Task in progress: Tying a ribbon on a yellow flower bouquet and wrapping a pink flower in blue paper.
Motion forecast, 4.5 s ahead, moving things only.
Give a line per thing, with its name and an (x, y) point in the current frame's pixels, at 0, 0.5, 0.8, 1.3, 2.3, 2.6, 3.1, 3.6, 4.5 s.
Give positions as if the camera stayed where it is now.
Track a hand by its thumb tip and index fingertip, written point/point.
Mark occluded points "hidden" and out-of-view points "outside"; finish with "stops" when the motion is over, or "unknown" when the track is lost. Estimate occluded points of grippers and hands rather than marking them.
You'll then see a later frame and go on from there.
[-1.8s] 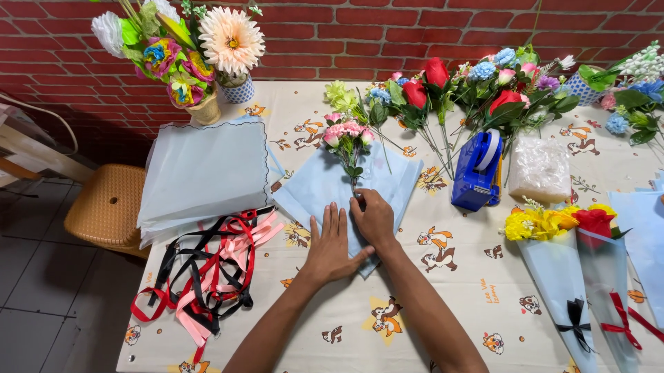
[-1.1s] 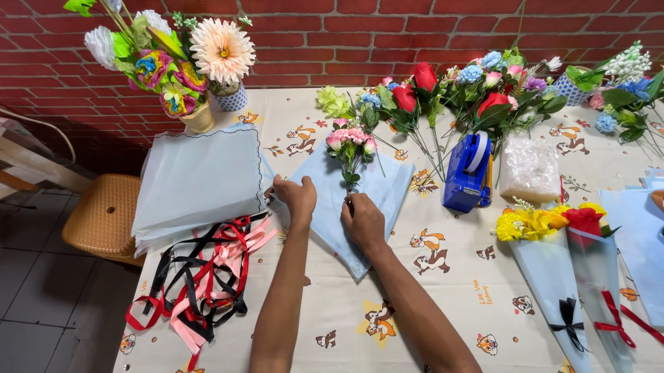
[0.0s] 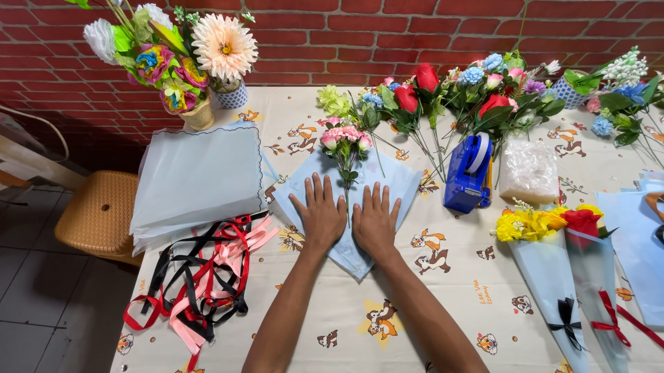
left hand: (342, 198)/(328, 178) (339, 202)/(337, 183) (340, 200)/(343, 184) (348, 202)/(352, 183) (348, 203)/(354, 186) (349, 203)/(354, 185) (351, 207)/(354, 188) (353, 209)/(354, 186) (355, 213)/(348, 191)
right hand: (356, 205)/(365, 189) (348, 211)/(363, 193) (342, 215)/(351, 195) (348, 214)/(350, 195) (348, 215)/(352, 198) (349, 215)/(351, 197) (350, 218)/(353, 200) (364, 211)/(367, 191) (357, 215)/(353, 200)

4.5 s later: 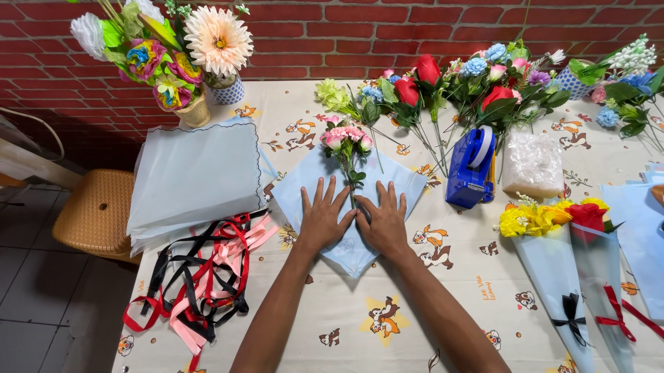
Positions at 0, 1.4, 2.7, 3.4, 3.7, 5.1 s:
left hand: (356, 211)/(349, 188) (354, 210)/(354, 184) (357, 215)/(355, 183) (359, 223)/(354, 183) stops
right hand: (358, 212)/(354, 197) (357, 213)/(350, 200) (358, 210)/(353, 202) (363, 206)/(360, 196) (400, 182)/(392, 193) (473, 175)/(472, 179)

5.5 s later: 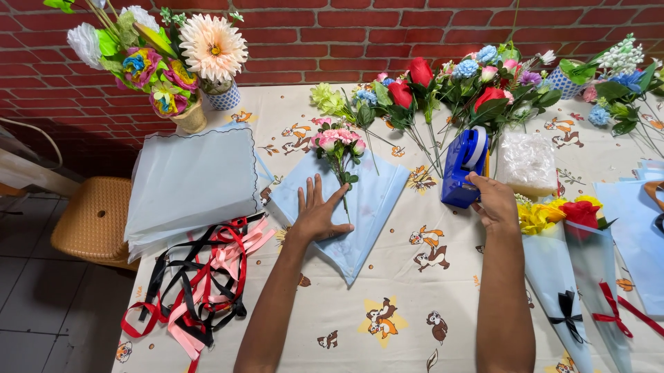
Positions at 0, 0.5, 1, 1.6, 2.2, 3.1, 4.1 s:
piece of clear tape: hidden hidden (469, 192) (394, 203) (345, 190) stops
right hand: (469, 172)/(466, 177) (465, 194)/(467, 196) (465, 199)/(464, 198) (397, 207)/(391, 199) (348, 201)/(345, 185) (346, 198)/(350, 181) (346, 197)/(349, 180)

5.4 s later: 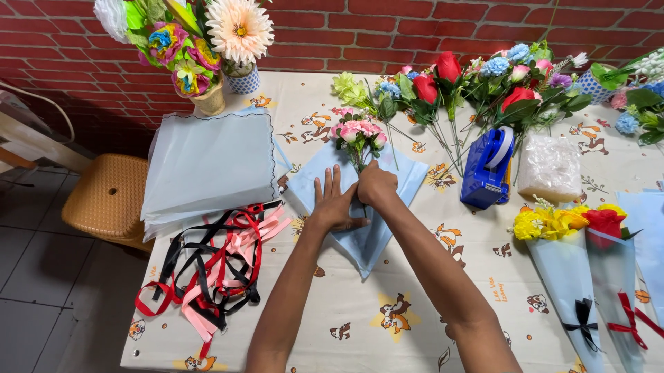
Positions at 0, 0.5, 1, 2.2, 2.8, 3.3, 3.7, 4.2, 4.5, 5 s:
left hand: (373, 222)/(360, 179) (372, 222)/(365, 176) (371, 221)/(365, 176) (363, 194)/(326, 166) (358, 203)/(325, 159) (363, 198)/(324, 159) (347, 186)/(323, 160) (364, 194)/(324, 158) stops
right hand: (364, 190)/(375, 172) (363, 194)/(387, 178) (372, 199)/(386, 181) (368, 194)/(385, 166) (367, 197)/(383, 162) stops

